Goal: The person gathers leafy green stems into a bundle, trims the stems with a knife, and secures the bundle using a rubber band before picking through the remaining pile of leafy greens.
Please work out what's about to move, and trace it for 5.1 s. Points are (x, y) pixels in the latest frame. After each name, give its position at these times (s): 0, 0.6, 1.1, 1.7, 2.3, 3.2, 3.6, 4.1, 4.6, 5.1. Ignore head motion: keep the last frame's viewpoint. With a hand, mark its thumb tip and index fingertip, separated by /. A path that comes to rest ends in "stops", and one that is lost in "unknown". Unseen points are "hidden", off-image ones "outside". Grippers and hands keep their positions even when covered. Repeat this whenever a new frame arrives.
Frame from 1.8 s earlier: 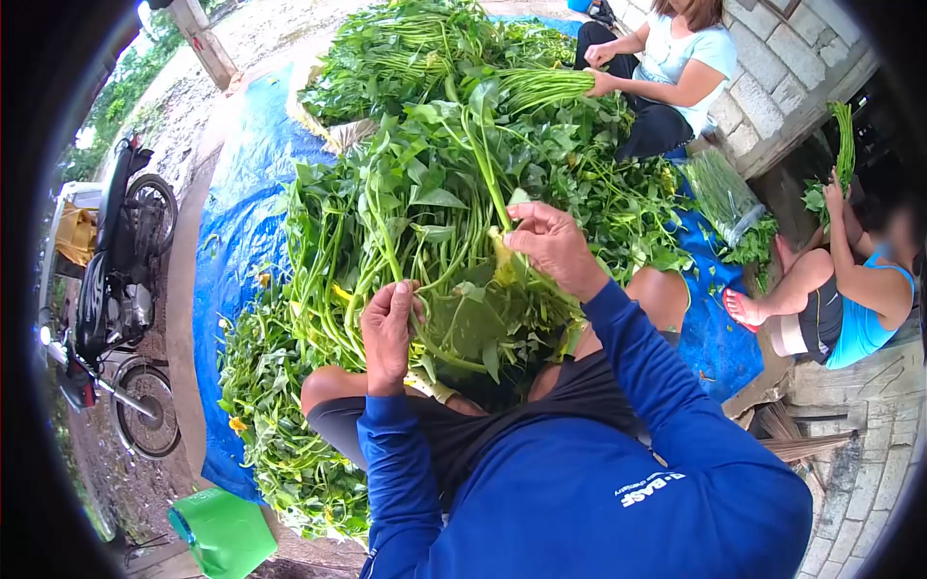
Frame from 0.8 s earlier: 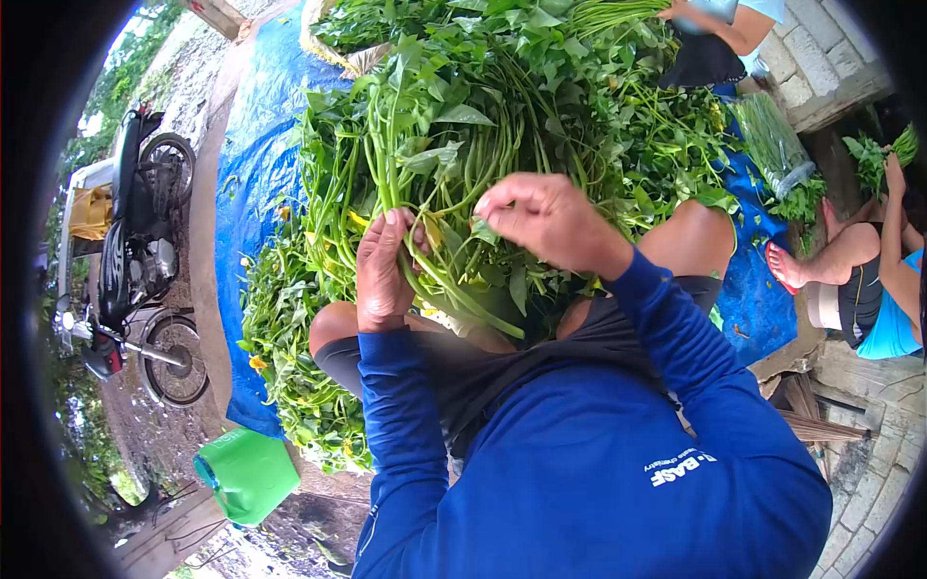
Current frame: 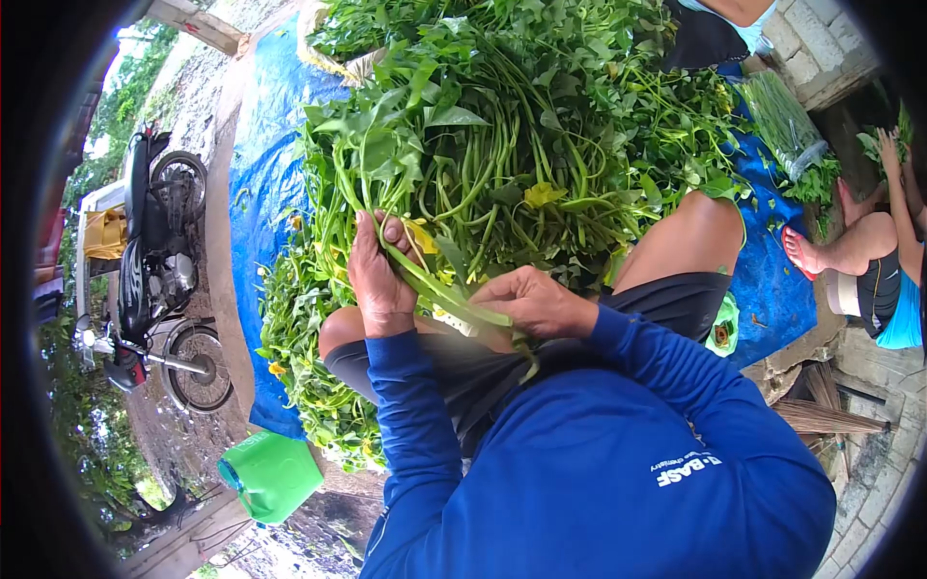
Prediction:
bundle of leafy green stems: (369, 210) (369, 210) (377, 195) (401, 202) (366, 214) (264, 288) (259, 291) (271, 282) (278, 271) (290, 265)
large handful of leafy greens: hidden hidden hidden hidden hidden (509, 140) (491, 148) (507, 144) (532, 40) (459, 87)
left hand: (357, 214)/(379, 218) (357, 213)/(371, 221) (366, 201)/(387, 209) (387, 210)/(409, 221) (371, 224)/(389, 230) (251, 277)/(271, 284) (258, 279)/(275, 287) (264, 272)/(282, 282) (269, 262)/(287, 272) (280, 252)/(295, 262)
right hand: (477, 312)/(467, 316) (493, 326)/(490, 332) (446, 282)/(422, 269) (464, 248)/(468, 239) (441, 290)/(444, 281) (458, 165)/(522, 143) (457, 179)/(513, 141) (482, 155)/(513, 131) (514, 45)/(533, 37) (460, 113)/(468, 27)

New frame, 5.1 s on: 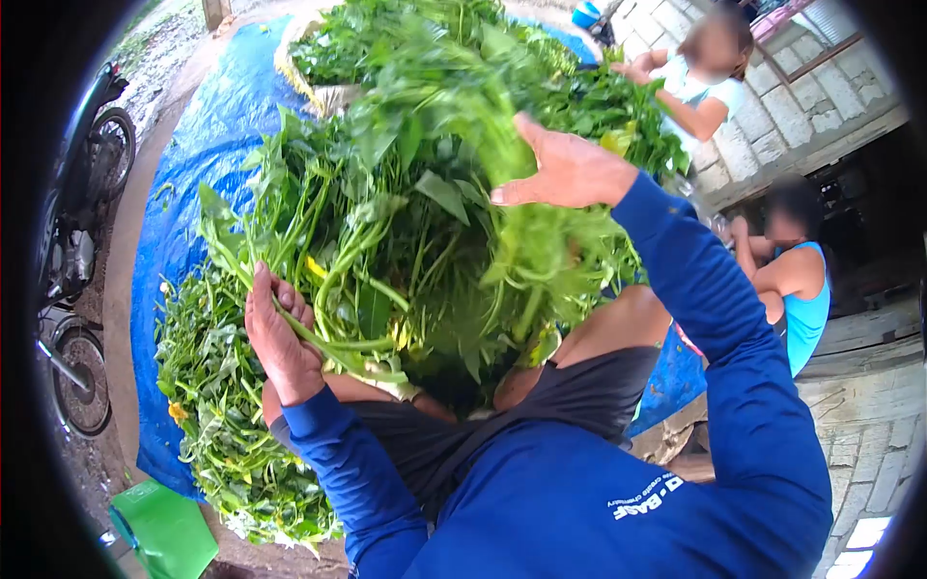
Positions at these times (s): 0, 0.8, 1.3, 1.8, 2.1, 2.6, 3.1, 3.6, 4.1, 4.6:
bundle of leafy green stems: (264, 287) (282, 280) (285, 285) (361, 264) (412, 264) (419, 277) (401, 275) (315, 296) (330, 305) (283, 338)
leafy green stem: hidden (414, 223) (486, 210) (518, 205) (483, 231) hidden hidden hidden hidden hidden
left hand: (255, 265)/(270, 285) (286, 262)/(297, 282) (299, 268)/(309, 287) (384, 281)/(394, 298) (443, 284)/(455, 292) (444, 290)/(444, 294) (394, 275)/(416, 285) (299, 268)/(320, 281) (328, 282)/(342, 302) (265, 312)/(283, 323)
right hand: (506, 184)/(530, 110) (409, 233)/(416, 240) (490, 192)/(485, 187) (523, 265)/(524, 226) (497, 298)/(498, 258) (497, 293)/(485, 285) (512, 285)/(499, 286) (544, 300)/(538, 299) (486, 374)/(471, 352) (475, 417)/(484, 403)

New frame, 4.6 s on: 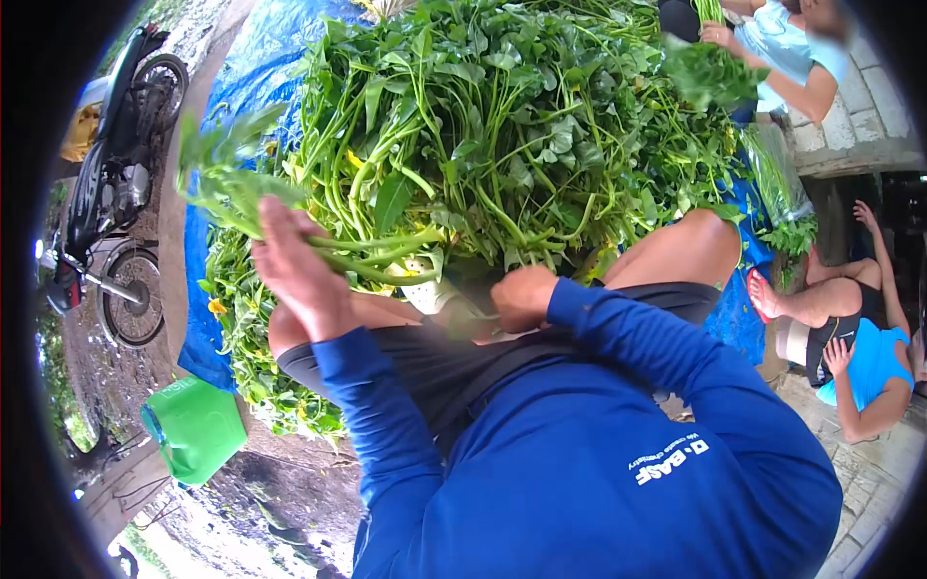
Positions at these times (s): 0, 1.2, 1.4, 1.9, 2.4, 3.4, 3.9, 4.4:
bundle of leafy green stems: (282, 224) (333, 182) (348, 175) (384, 187) (393, 184) (331, 201) (356, 174) (419, 164)
leafy green stem: hidden hidden hidden hidden hidden (470, 146) (541, 102) hidden
left hand: (264, 199)/(285, 210) (360, 189)/(367, 195) (379, 190)/(387, 196) (408, 197)/(413, 209) (414, 196)/(416, 199) (355, 192)/(360, 200) (395, 186)/(391, 187) (461, 203)/(464, 190)
right hand: (500, 330)/(515, 316) (489, 148)/(488, 129) (493, 138)/(495, 120) (490, 136)/(479, 130) (464, 184)/(451, 188) (460, 151)/(465, 151) (542, 154)/(551, 112) (472, 216)/(463, 172)

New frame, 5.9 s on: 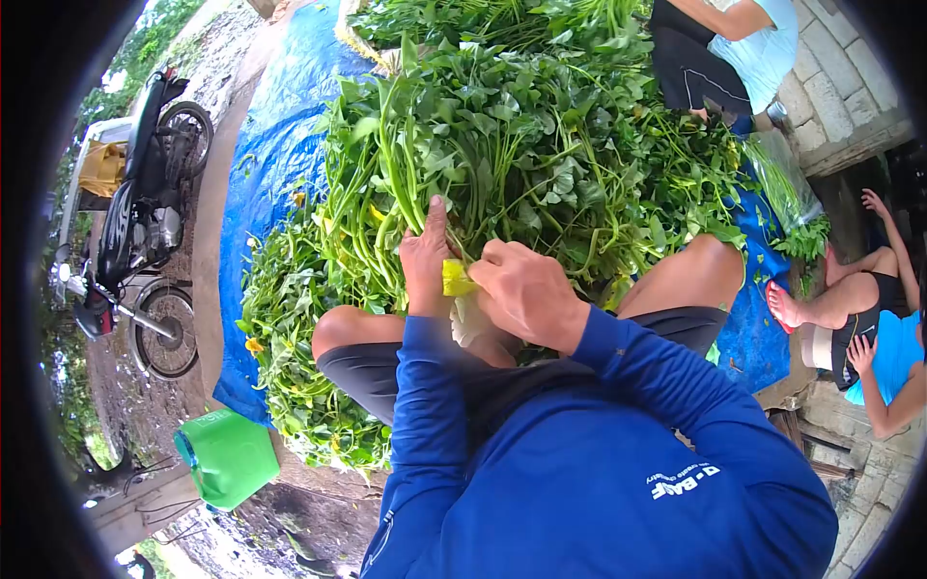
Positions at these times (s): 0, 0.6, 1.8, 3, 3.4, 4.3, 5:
bundle of leafy green stems: (410, 195) (335, 217) (360, 217) (392, 229) (356, 247) (385, 232) (403, 229)
small yellow-green leaf: (456, 278) (509, 371) hidden hidden hidden hidden hidden
left hand: (444, 211)/(443, 226) (337, 198)/(358, 232) (378, 201)/(387, 229) (414, 222)/(428, 239) (376, 226)/(390, 238) (411, 219)/(420, 234) (432, 224)/(436, 238)
right hand: (482, 293)/(488, 282) (519, 368)/(512, 355) (504, 171)/(508, 168) (444, 283)/(437, 259) (510, 238)/(511, 234) (537, 214)/(532, 207) (521, 194)/(529, 193)

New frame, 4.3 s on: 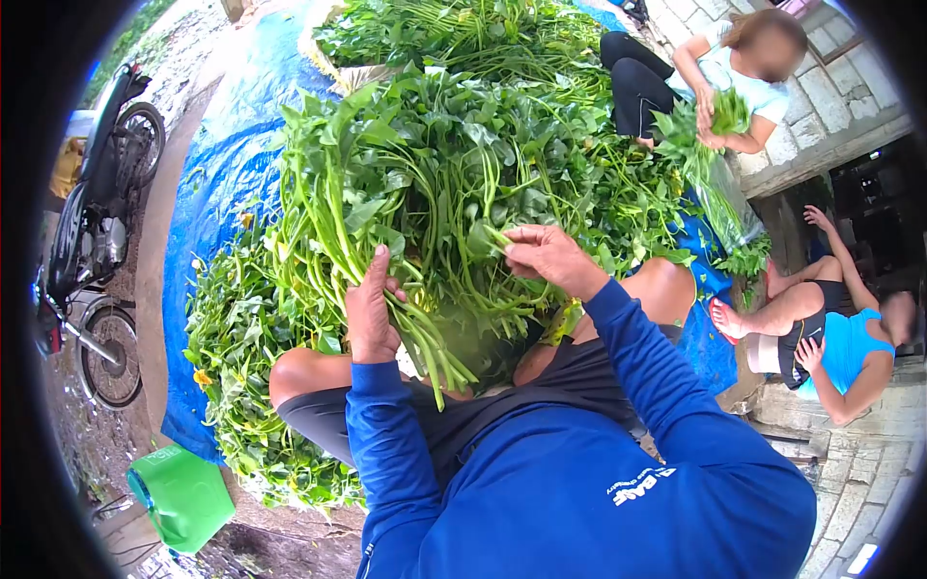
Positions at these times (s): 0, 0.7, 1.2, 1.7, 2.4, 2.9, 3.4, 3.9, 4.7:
bundle of leafy green stems: (352, 261) (369, 258) (368, 261) (370, 264) (385, 255) (382, 256) (362, 264) (344, 266) (355, 247)
leafy green stem: hidden (483, 203) (468, 171) hidden hidden hidden hidden hidden hidden
leafy green stem: hidden hidden hidden hidden hidden hidden hidden (461, 226) (579, 180)
left hand: (380, 248)/(387, 263) (400, 253)/(402, 267) (392, 247)/(402, 276) (396, 254)/(411, 257) (407, 254)/(419, 262) (413, 249)/(424, 249) (390, 248)/(395, 256) (356, 250)/(361, 260) (383, 240)/(389, 251)
right hand: (504, 245)/(496, 237) (482, 224)/(488, 223) (470, 208)/(473, 197) (441, 238)/(429, 237) (442, 256)/(442, 247) (430, 322)/(432, 316) (474, 434)/(481, 427) (463, 250)/(471, 248) (609, 241)/(605, 222)

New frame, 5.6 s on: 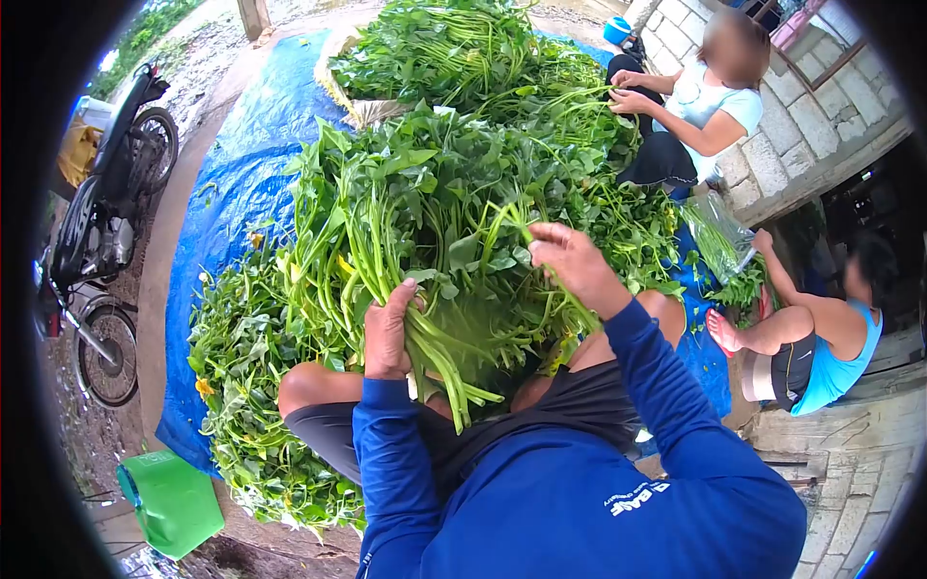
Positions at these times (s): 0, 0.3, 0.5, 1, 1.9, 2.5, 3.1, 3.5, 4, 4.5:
bundle of leafy green stems: (382, 282) (384, 280) (381, 281) (387, 309) (389, 309) (386, 307) (367, 320) (368, 318) (366, 316) (368, 307)
leafy green stem: (527, 234) (548, 120) (508, 67) (421, 299) hidden hidden hidden hidden hidden hidden
leafy green stem: hidden hidden hidden hidden hidden hidden hidden (443, 232) (440, 224) (474, 204)
left hand: (409, 282)/(413, 294) (408, 278)/(414, 290) (404, 278)/(412, 288) (405, 300)/(421, 306) (410, 302)/(417, 312) (404, 302)/(407, 312) (392, 303)/(399, 314) (393, 301)/(398, 315) (398, 304)/(398, 305) (397, 295)/(404, 311)
right hand: (533, 249)/(527, 237) (547, 133)/(548, 113) (509, 74)/(512, 54) (441, 326)/(439, 321) (403, 277)/(406, 276) (414, 247)/(417, 239) (452, 269)/(449, 275) (448, 251)/(454, 250) (441, 237)/(449, 231) (465, 188)/(460, 185)

